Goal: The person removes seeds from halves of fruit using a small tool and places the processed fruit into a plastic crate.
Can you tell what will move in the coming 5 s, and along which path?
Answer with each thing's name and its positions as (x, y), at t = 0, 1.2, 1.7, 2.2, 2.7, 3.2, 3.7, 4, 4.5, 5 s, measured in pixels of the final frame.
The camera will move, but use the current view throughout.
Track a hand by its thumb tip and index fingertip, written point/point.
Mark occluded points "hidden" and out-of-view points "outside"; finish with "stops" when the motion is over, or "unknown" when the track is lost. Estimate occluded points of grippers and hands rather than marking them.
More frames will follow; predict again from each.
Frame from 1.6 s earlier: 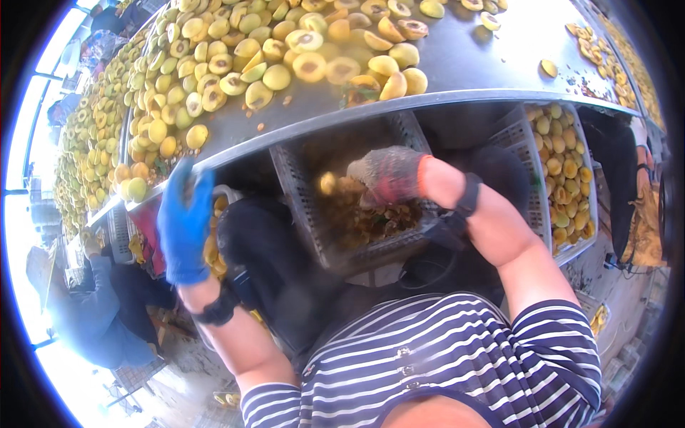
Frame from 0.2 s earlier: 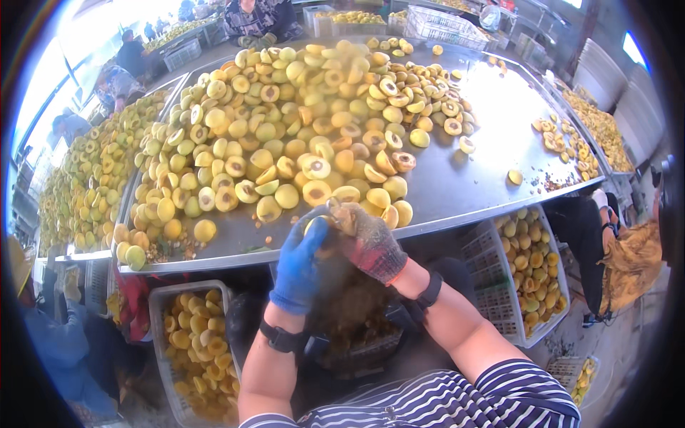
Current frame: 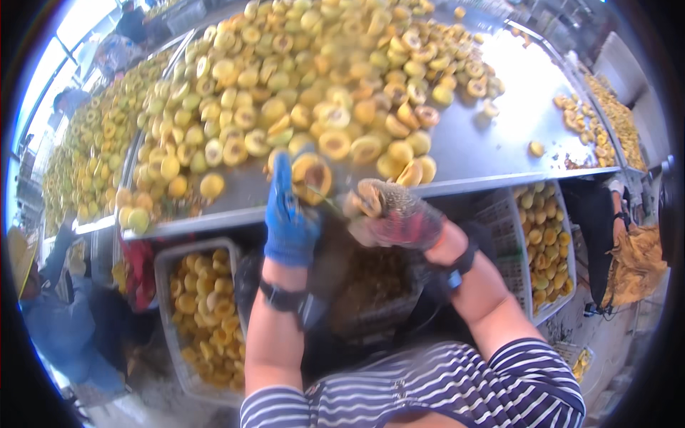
wooden-handled pitting tool: (362, 199) (344, 216) (347, 233) (355, 252) (392, 215) (401, 198) (371, 237) (395, 242) (366, 237) (351, 245)
yellow peach half: (311, 179) (331, 189) (340, 205) (363, 230) (334, 238) (385, 224) (212, 282) hidden hidden hidden
green leaf: (329, 203) (336, 205) (344, 221) (351, 249) (328, 229) hidden hidden hidden hidden hidden
left hand: (308, 182)/(300, 151) (309, 168)/(328, 167) (326, 181)/(345, 179) (370, 204)/(379, 214) (305, 203)/(344, 207) (361, 262)/(340, 241) (226, 282)/(206, 259) (197, 300)/(184, 294) (235, 306)/(224, 295) (232, 353)/(217, 348)
right hand: (370, 220)/(353, 212) (331, 238)/(320, 219) (355, 248)/(333, 236) (373, 252)/(351, 251) (405, 221)/(377, 221) (398, 220)/(396, 203) (369, 265)/(370, 242) (391, 265)/(392, 251) (368, 254)/(366, 241) (356, 263)/(349, 248)

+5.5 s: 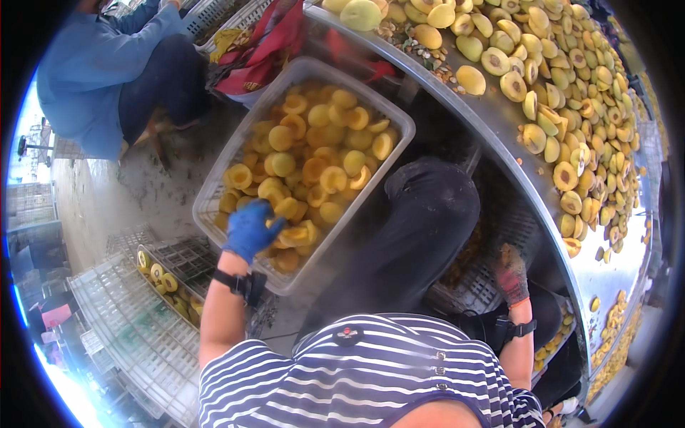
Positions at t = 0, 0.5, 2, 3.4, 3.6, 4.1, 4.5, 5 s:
wooden-handled pitting tool: (505, 251) (524, 241) (560, 235) (540, 242) (532, 248) (531, 264) (578, 195) (553, 174)
yellow peach half: (470, 80) (470, 80) (516, 174) (519, 200) (514, 210) (400, 145) hidden hidden
yellow peach half: (565, 175) (565, 175) (565, 175) (565, 175) (565, 175) (565, 175) (565, 175) (535, 173)
left hand: (283, 227)/(273, 210) (312, 98)/(291, 81) (572, 191)/(566, 176) (577, 208)/(570, 218) (577, 214)/(564, 228) (480, 153)/(479, 128) (566, 198)/(562, 182) (558, 175)/(549, 170)
right hand: (491, 260)/(498, 248) (508, 254)/(521, 241) (545, 243)/(562, 232) (529, 255)/(525, 237) (521, 265)/(517, 248) (524, 285)/(524, 260) (565, 207)/(573, 196) (542, 193)/(546, 175)

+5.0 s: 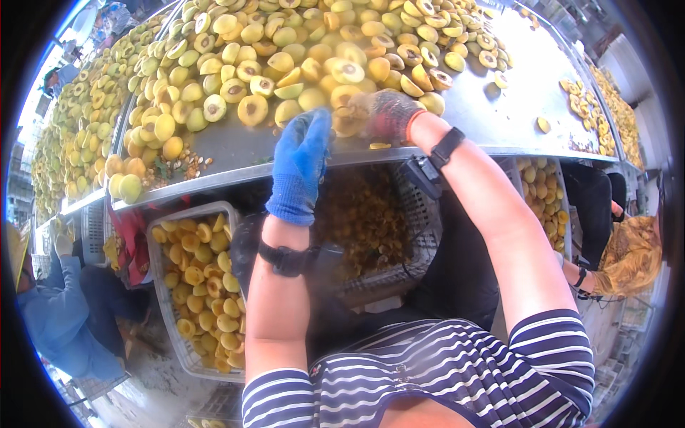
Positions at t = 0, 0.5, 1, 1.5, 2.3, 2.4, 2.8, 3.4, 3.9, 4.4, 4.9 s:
wooden-handled pitting tool: (359, 103) (348, 102) (382, 115) (354, 142) (363, 159) (368, 164) (367, 193) (376, 223) (410, 91) (376, 105) (363, 159)
yellow peach half: (348, 120) (341, 121) (332, 122) (347, 119) (359, 133) (369, 137) (380, 171) (196, 267) hidden hidden hidden
yellow peach half: (410, 122) (410, 122) (410, 122) (410, 122) (410, 122) (410, 122) (410, 122) (410, 122) (410, 122) (356, 130) (354, 134)
left hand: (322, 114)/(326, 115) (334, 111)/(330, 111) (346, 115)/(327, 91) (317, 97)/(353, 90) (359, 116)/(360, 105) (351, 109)/(365, 114) (384, 143)/(390, 159) (182, 241)/(176, 225) (364, 115)/(364, 115) (367, 131)/(353, 101) (336, 108)/(355, 105)
right hand: (364, 128)/(356, 110) (341, 125)/(342, 121) (370, 141)/(378, 111) (347, 171)/(362, 145) (350, 186)/(345, 172) (353, 192)/(347, 180) (388, 206)/(360, 197) (395, 248)/(383, 236) (408, 123)/(405, 101) (358, 136)/(371, 111) (350, 184)/(348, 166)

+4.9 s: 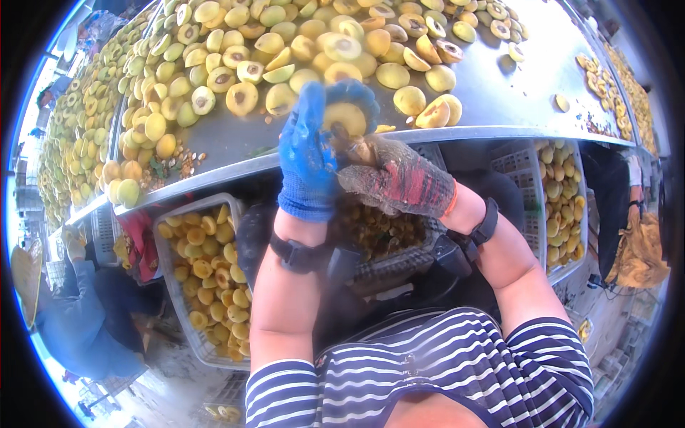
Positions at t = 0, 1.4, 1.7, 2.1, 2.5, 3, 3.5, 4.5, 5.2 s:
wooden-handled pitting tool: (356, 149) (389, 80) (394, 47) (366, 116) (365, 142) (377, 199) (382, 65) (355, 132) (354, 137)
yellow peach half: (409, 101) hidden (365, 85) (342, 102) (357, 116) (327, 132) hidden hidden hidden
yellow peach half: (392, 75) (392, 75) (392, 75) (392, 75) (392, 75) (392, 75) (375, 85) (337, 111) (342, 115)
left hand: (319, 93)/(345, 86) (316, 86)/(327, 82) (331, 94)/(340, 85) (345, 106)/(336, 72) (328, 91)/(346, 78) (282, 97)/(334, 93) (237, 125)/(245, 99) (323, 92)/(338, 78) (335, 93)/(348, 79)
right hand: (342, 178)/(342, 156) (395, 103)/(386, 89) (386, 79)/(372, 73) (357, 143)/(368, 117) (358, 170)/(351, 157) (409, 214)/(378, 200) (387, 90)/(382, 67) (354, 158)/(359, 136) (360, 163)/(361, 137)

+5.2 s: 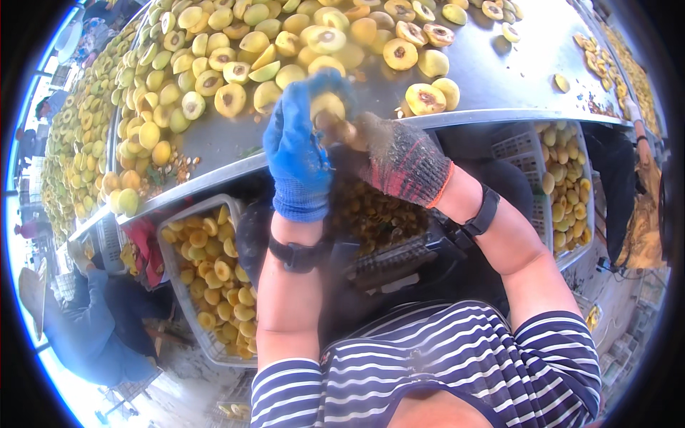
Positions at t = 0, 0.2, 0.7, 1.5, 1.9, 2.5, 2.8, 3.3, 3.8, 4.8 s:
wooden-handled pitting tool: (340, 131) (343, 148) (361, 194) (326, 45) (309, 65) (360, 112) (351, 111) (350, 121) (354, 116) (354, 131)
yellow peach half: (327, 109) (330, 122) (304, 127) (275, 154) (325, 151) (326, 159) (330, 164) (333, 166) (343, 167) (334, 176)
yellow peach half: (326, 66) (326, 66) (326, 66) (322, 74) (301, 109) (331, 105) (330, 112) (326, 109) (331, 108) (336, 115)
left hand: (312, 89)/(327, 73) (298, 88)/(337, 90) (252, 93)/(303, 82) (237, 131)/(258, 110) (284, 97)/(330, 93) (329, 127)/(320, 83) (339, 135)/(307, 86) (311, 105)/(316, 72) (307, 105)/(316, 72) (307, 104)/(320, 77)
right hand: (349, 157)/(347, 130) (342, 183)/(330, 157) (379, 198)/(352, 189) (320, 74)/(319, 51) (316, 107)/(291, 77) (362, 142)/(365, 114) (354, 137)/(358, 116) (345, 153)/(354, 146) (349, 143)/(355, 139) (351, 153)/(349, 155)

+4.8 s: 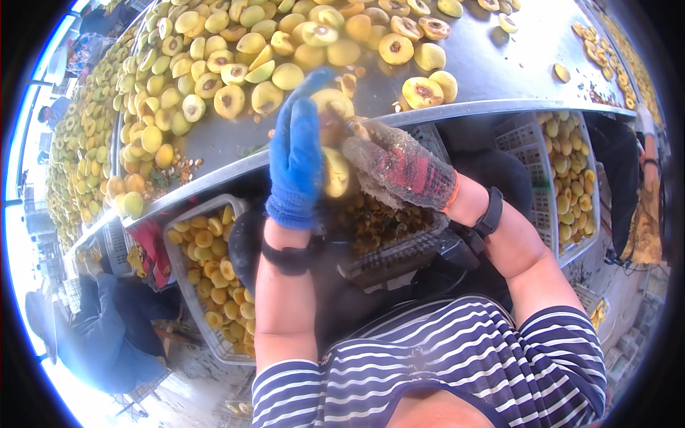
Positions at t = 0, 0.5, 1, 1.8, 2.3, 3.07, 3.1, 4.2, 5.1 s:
wooden-handled pitting tool: (351, 127) (343, 176) (364, 186) (427, 32) (380, 35) (335, 118) (335, 122) (369, 172) (406, 194)
yellow peach half: (334, 172) (312, 195) (314, 212) hidden hidden hidden hidden hidden hidden
yellow peach half: (332, 111) (346, 137) (325, 158) hidden hidden hidden hidden hidden hidden
yellow peach half: (396, 48) (396, 48) (396, 48) (396, 48) (382, 55) (308, 118) (308, 120) (354, 138) (305, 146)
peach pit fragment: (347, 83) (347, 83) (347, 83) (347, 83) (372, 154) hidden hidden hidden hidden
left hand: (303, 102)/(316, 74) (307, 111)/(352, 96) (297, 135)/(321, 117) (288, 120)/(271, 95) (369, 154)/(365, 122) (309, 87)/(324, 71) (310, 91)/(324, 75) (309, 89)/(374, 100) (277, 98)/(315, 96)
right hand: (349, 149)/(347, 151) (370, 163)/(346, 181) (371, 198)/(367, 195) (415, 55)/(423, 29) (380, 51)/(379, 38) (336, 155)/(335, 121) (336, 159)/(335, 124) (383, 189)/(361, 190) (421, 206)/(416, 188)

